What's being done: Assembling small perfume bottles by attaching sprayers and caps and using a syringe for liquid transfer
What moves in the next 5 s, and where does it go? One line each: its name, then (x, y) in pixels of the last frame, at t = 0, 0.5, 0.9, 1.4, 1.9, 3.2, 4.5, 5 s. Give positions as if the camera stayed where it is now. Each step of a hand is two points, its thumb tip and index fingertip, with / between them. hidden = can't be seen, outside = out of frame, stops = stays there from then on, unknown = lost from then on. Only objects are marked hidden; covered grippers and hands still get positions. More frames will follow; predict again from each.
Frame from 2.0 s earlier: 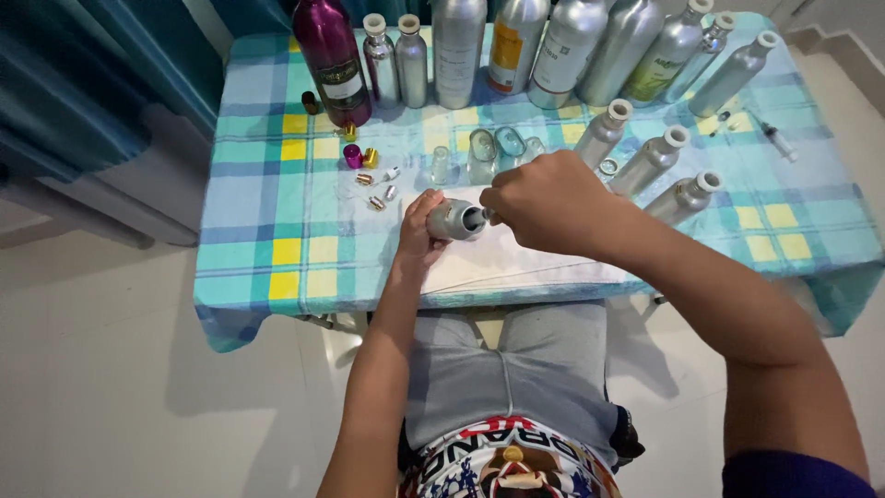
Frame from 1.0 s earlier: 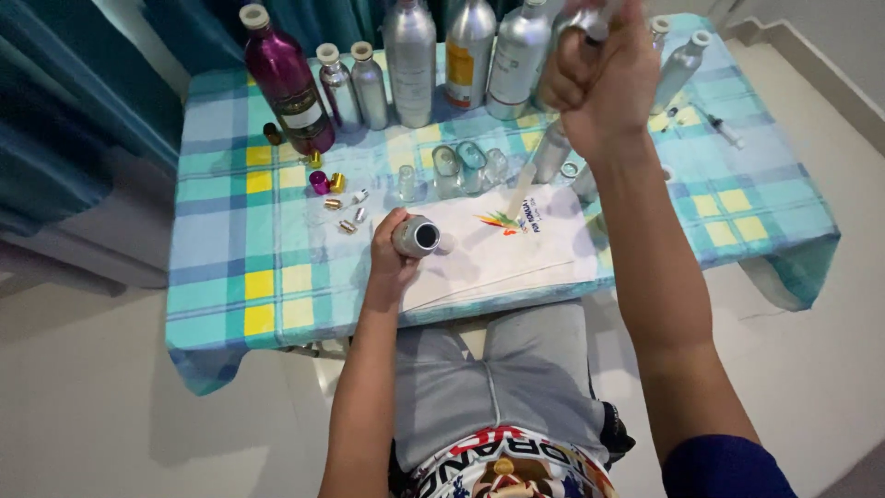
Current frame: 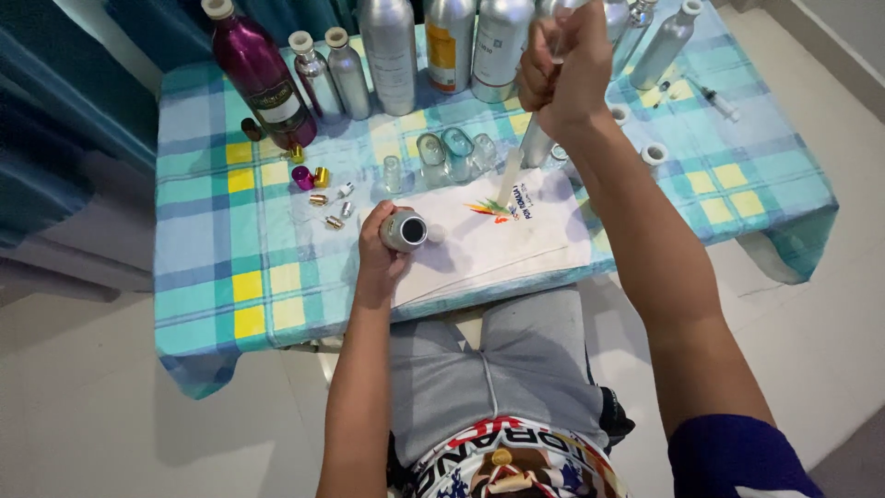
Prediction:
syringe with long needle: (559, 50) (582, 63) (472, 136) (422, 188) (429, 199) (452, 195) (566, 32) (497, 103)
right hand: (561, 22)/(554, 68) (595, 23)/(571, 78) (473, 118)/(463, 141) (414, 199)/(423, 186) (431, 202)/(427, 195) (472, 197)/(469, 187) outside/(559, 50) (496, 118)/(483, 97)

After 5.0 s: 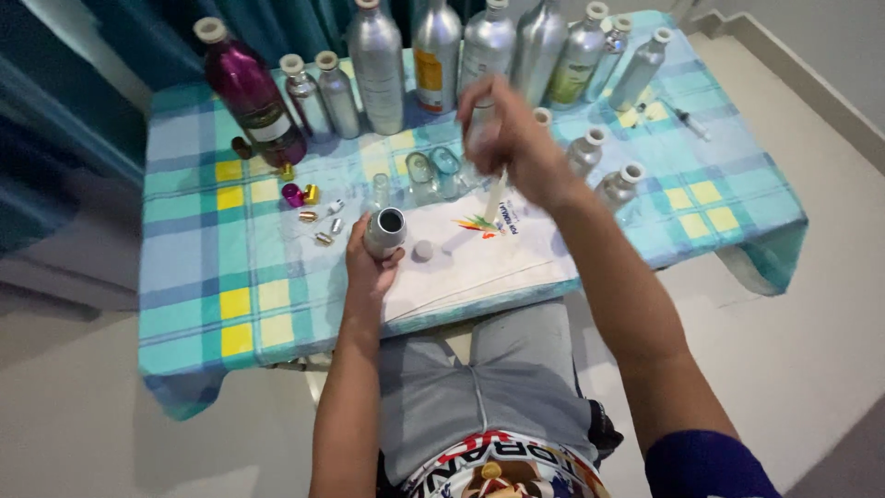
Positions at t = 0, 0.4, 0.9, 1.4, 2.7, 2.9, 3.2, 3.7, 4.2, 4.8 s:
small aluminium bottle: (383, 232) (377, 236) (377, 234) (379, 234) (388, 240) (387, 244) (386, 247) (385, 256) (381, 249) (385, 248)
syringe with long needle: (481, 125) (418, 225) (423, 246) hidden hidden hidden hidden hidden hidden hidden
white plastic bottle stopper: (423, 250) (423, 250) (418, 251) (413, 252) (397, 235) (393, 240) (393, 251) (385, 260) (379, 249) (384, 249)
left hand: (369, 215)/(368, 222) (363, 217)/(375, 228) (362, 215)/(373, 228) (363, 215)/(372, 228) (374, 215)/(377, 234) (378, 218)/(378, 236) (380, 220)/(386, 231) (384, 220)/(394, 236) (378, 217)/(376, 240) (375, 216)/(384, 234)
right hand: (480, 138)/(468, 119) (426, 235)/(408, 216) (428, 258)/(426, 232) (418, 265)/(414, 244) (396, 248)/(392, 218) (389, 253)/(393, 222) (387, 264)/(390, 234) (383, 274)/(373, 249) (376, 261)/(361, 234) (379, 262)/(376, 229)

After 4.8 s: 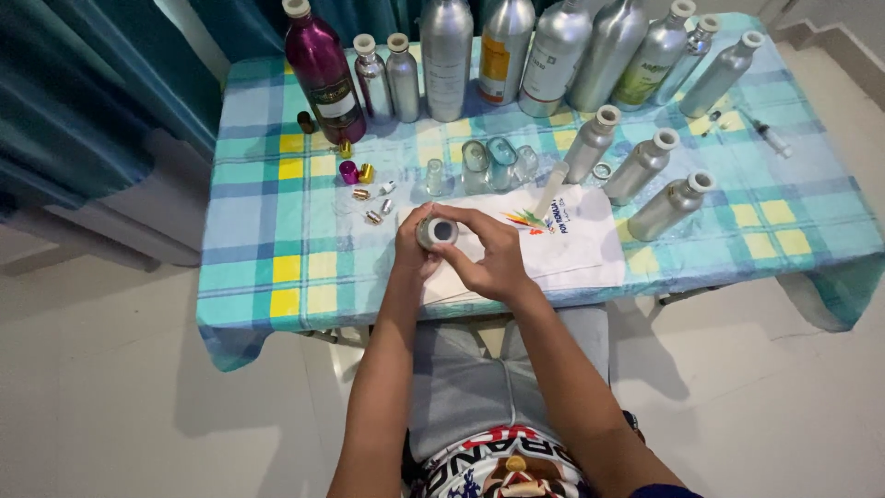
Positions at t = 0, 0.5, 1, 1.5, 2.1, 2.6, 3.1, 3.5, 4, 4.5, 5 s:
white plastic bottle stopper: (442, 231) (439, 233) (440, 234) (443, 235) (444, 229) (443, 225) (446, 221) (448, 217) stops
right hand: (434, 244)/(435, 211) (427, 252)/(445, 220) (439, 246)/(432, 217) (428, 254)/(452, 212) (428, 246)/(455, 229) (435, 239)/(437, 209) (436, 233)/(447, 205) stops

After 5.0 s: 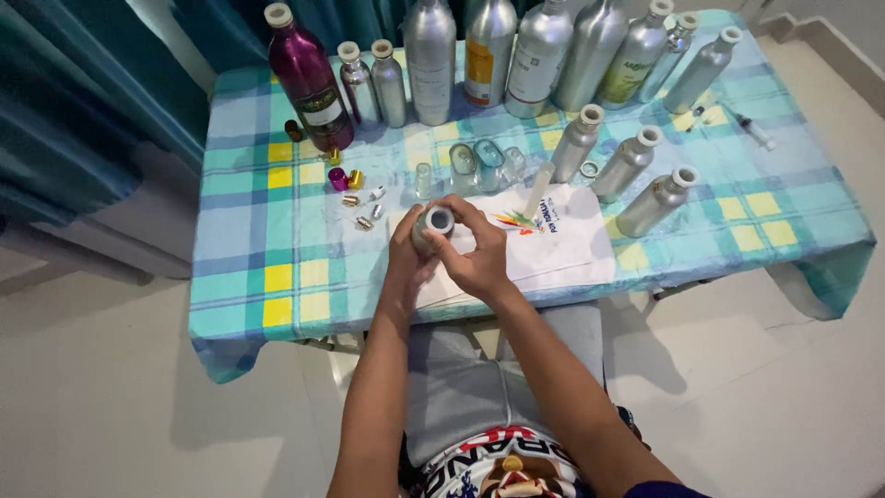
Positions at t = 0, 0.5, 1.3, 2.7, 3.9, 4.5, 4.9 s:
small aluminium bottle: (430, 230) (512, 245) (727, 216) (705, 205) stops
white plastic bottle stopper: (440, 219) (524, 213) (774, 189) (739, 181) stops
left hand: (422, 207)/(429, 225) (421, 217)/(437, 209) (418, 213)/(432, 207) (415, 218)/(425, 211) (424, 213)/(435, 209) stops
right hand: (422, 230)/(437, 204) (497, 225)/(515, 198) (747, 184)/(776, 171) (621, 193)/(623, 180) (509, 144)/(503, 129) (505, 165)/(505, 147) (513, 162)/(513, 144)

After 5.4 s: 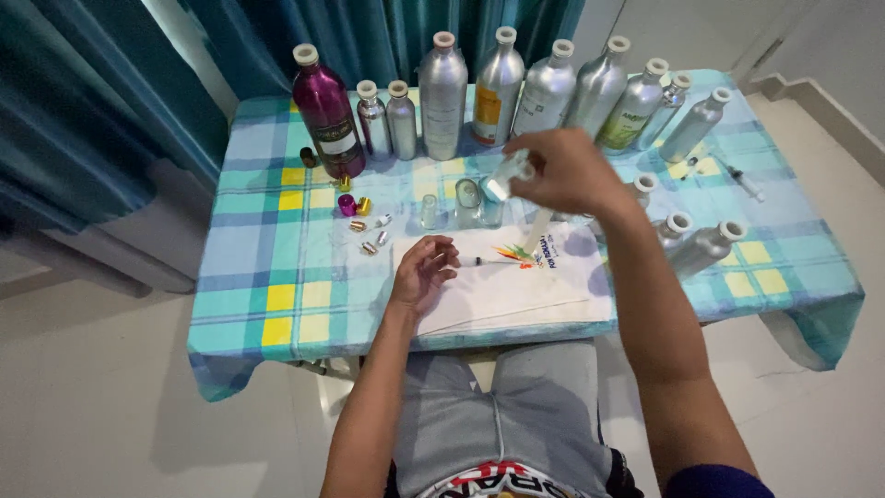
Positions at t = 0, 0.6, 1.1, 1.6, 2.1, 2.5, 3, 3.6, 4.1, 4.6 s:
small clear glass perfume bottle: (506, 177) (453, 256) (451, 257) (463, 257) (461, 258) (464, 259) stops
translucent plastic measuring cylinder: (536, 231) (536, 231) (543, 220) (514, 243) (492, 247) (497, 246) (509, 242) (515, 239) (521, 239) (523, 239)
left hand: (432, 243)/(447, 241) (435, 234)/(463, 249) (435, 234)/(463, 248) (449, 240)/(471, 251) (452, 240)/(472, 250) (453, 240)/(473, 253) (439, 237)/(471, 254) stops
right hand: (509, 187)/(509, 155) (467, 240)/(483, 221) (533, 229)/(563, 196) (496, 238)/(513, 225) (487, 248)/(485, 239) (495, 245)/(486, 239) (504, 244)/(489, 240) stops

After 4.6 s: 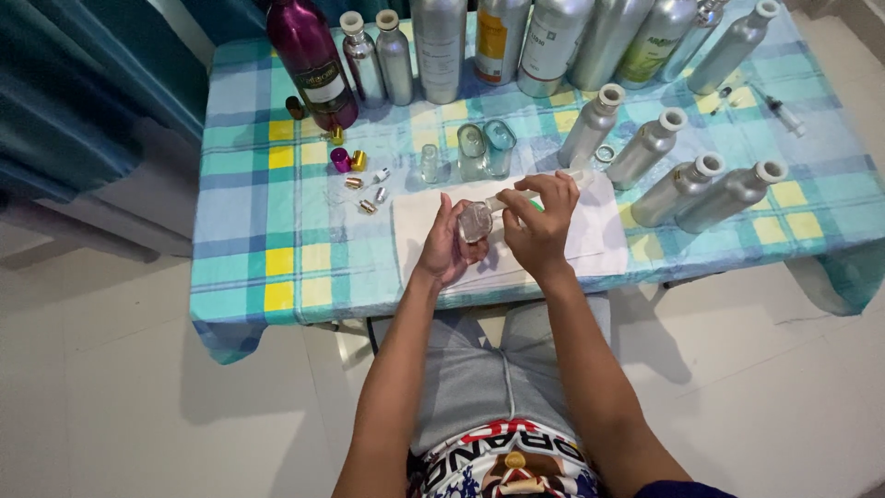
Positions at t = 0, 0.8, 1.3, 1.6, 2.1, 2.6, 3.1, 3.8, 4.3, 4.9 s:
translucent plastic measuring cylinder: (532, 192) (534, 192) (533, 191) (533, 191) (532, 191) (566, 179) (581, 176) (574, 175) (571, 172) (613, 171)
left hand: (444, 194)/(480, 213) (445, 194)/(481, 213) (451, 195)/(481, 213) (468, 203)/(482, 212) (469, 205)/(481, 213) (460, 202)/(476, 209) stops
right hand: (517, 197)/(498, 197) (518, 196)/(498, 198) (517, 196)/(500, 199) (519, 197)/(500, 199) (515, 201)/(499, 200) (549, 182)/(566, 168) (580, 176)/(599, 153) (557, 185)/(564, 181) (550, 195)/(588, 161) (593, 183)/(609, 175)

